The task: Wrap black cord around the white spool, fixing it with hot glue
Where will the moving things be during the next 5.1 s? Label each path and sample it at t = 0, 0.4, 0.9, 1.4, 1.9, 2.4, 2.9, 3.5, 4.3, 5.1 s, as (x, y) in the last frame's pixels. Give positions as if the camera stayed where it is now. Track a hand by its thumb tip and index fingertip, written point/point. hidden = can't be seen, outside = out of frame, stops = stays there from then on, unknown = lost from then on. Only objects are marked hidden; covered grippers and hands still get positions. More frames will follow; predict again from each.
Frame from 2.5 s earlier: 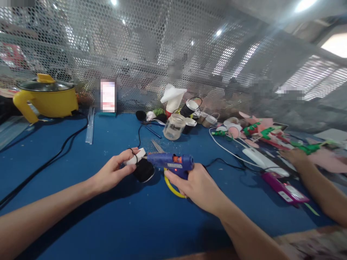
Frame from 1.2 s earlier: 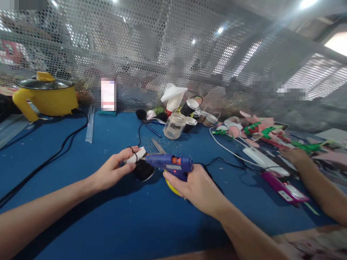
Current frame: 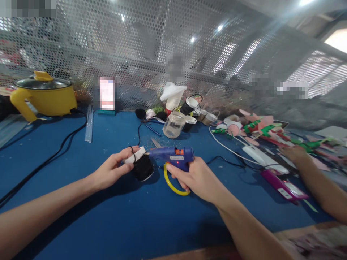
blue hot glue gun: (175, 157) (174, 155) (175, 156) (175, 155) (174, 159) (173, 162) (175, 154) (192, 111) (188, 114) (188, 114)
left hand: (137, 164)/(143, 158) (137, 163)/(144, 157) (137, 164)/(144, 157) (137, 164)/(143, 159) (137, 163)/(144, 159) (137, 163)/(143, 158) (136, 163)/(143, 159) (135, 161)/(139, 160) (135, 164)/(137, 166) (136, 165)/(137, 166)
right hand: (168, 167)/(179, 180) (168, 165)/(175, 175) (168, 166)/(176, 176) (168, 166)/(178, 177) (167, 169)/(179, 181) (165, 172)/(175, 182) (167, 163)/(174, 173) (183, 115)/(182, 120) (164, 119)/(165, 130) (141, 141)/(139, 148)

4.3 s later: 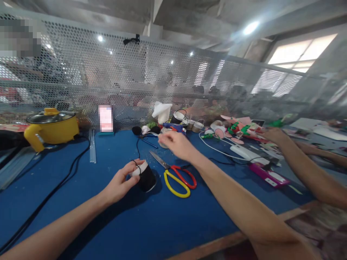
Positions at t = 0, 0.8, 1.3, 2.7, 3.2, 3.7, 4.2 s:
left hand: (141, 176)/(143, 178) (142, 176)/(143, 177) (142, 176)/(146, 171) (142, 177)/(146, 178) (140, 172)/(142, 173) (140, 171)/(144, 170) (142, 181)/(149, 172)
right hand: (159, 134)/(162, 142) (143, 154)/(143, 160) (132, 168)/(143, 173) (156, 161)/(157, 165) (156, 159)/(159, 164) (157, 161)/(158, 164) (153, 169)/(160, 171)

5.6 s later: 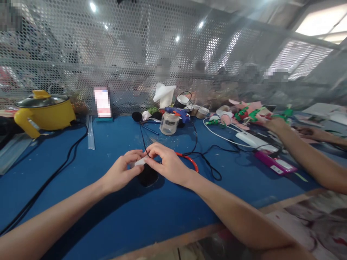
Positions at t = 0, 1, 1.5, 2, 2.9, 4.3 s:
white spool wrapped in black cord: (146, 172) (151, 180) (149, 167) (148, 165) (144, 161) (145, 161)
blue hot glue gun: (178, 113) (178, 113) (178, 113) (178, 104) (170, 154) (170, 155)
ball of black cord: (137, 116) (128, 124) stops
left hand: (144, 167)/(143, 171) (150, 179)/(148, 182) (145, 167)/(143, 172) (144, 164)/(143, 169) (141, 159)/(141, 163) (141, 160)/(141, 164)
right hand: (147, 158)/(153, 162) (126, 106)/(121, 99) (182, 102)/(187, 107) (174, 115)/(175, 116) (166, 163)/(172, 169) (166, 163)/(174, 170)

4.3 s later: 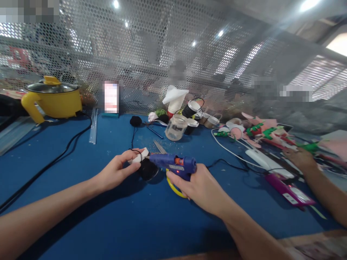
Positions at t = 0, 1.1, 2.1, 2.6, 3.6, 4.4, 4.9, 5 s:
left hand: (142, 163)/(141, 167) (142, 164)/(146, 162) stops

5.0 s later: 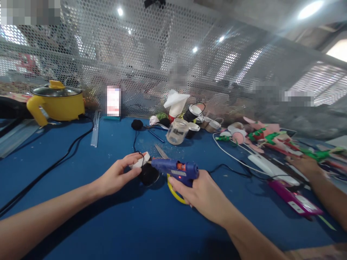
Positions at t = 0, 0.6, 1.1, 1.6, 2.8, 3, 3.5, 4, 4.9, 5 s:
blue hot glue gun: (177, 170) (179, 163) (178, 166) (179, 164) (178, 167) (180, 163) (197, 118) (188, 123) stops
left hand: (142, 168)/(147, 166) (143, 170)/(148, 165) (143, 170)/(149, 163) (143, 170)/(149, 165) (143, 170)/(148, 166) (143, 170)/(146, 169) (141, 168)/(143, 169) (141, 169)/(138, 174) (142, 167)/(146, 165) (143, 167)/(149, 160)
right hand: (169, 179)/(176, 190) (172, 173)/(178, 184) (171, 175)/(179, 188) (172, 174)/(178, 186) (171, 177)/(180, 189) (173, 175)/(180, 187) (190, 123)/(192, 128) (187, 116)/(190, 126) (152, 148)/(152, 151) (157, 148)/(157, 150)

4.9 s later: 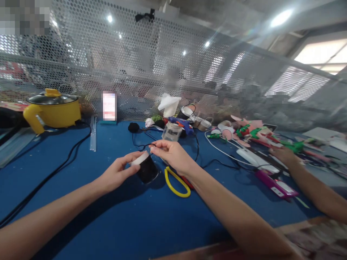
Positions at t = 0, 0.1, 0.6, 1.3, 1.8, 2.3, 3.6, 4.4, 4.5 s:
white spool wrapped in black cord: (145, 168) (147, 168) (152, 176) (154, 176) (155, 179) (152, 174) (150, 177) (150, 171) (149, 171)
left hand: (142, 166)/(146, 165) (143, 166)/(148, 160) (149, 173)/(155, 170) (146, 172)/(145, 179) (145, 173)/(153, 175) (140, 173)/(144, 171) (150, 171)/(147, 175) (147, 171)/(140, 174) (147, 171)/(140, 174)
right hand: (150, 149)/(151, 151) (155, 148)/(155, 150) (161, 153)/(160, 156) (162, 154)/(160, 158) (160, 156)/(163, 161) (156, 158)/(160, 162) (152, 165)/(157, 171) (181, 119)/(185, 125) (178, 121)/(181, 126)

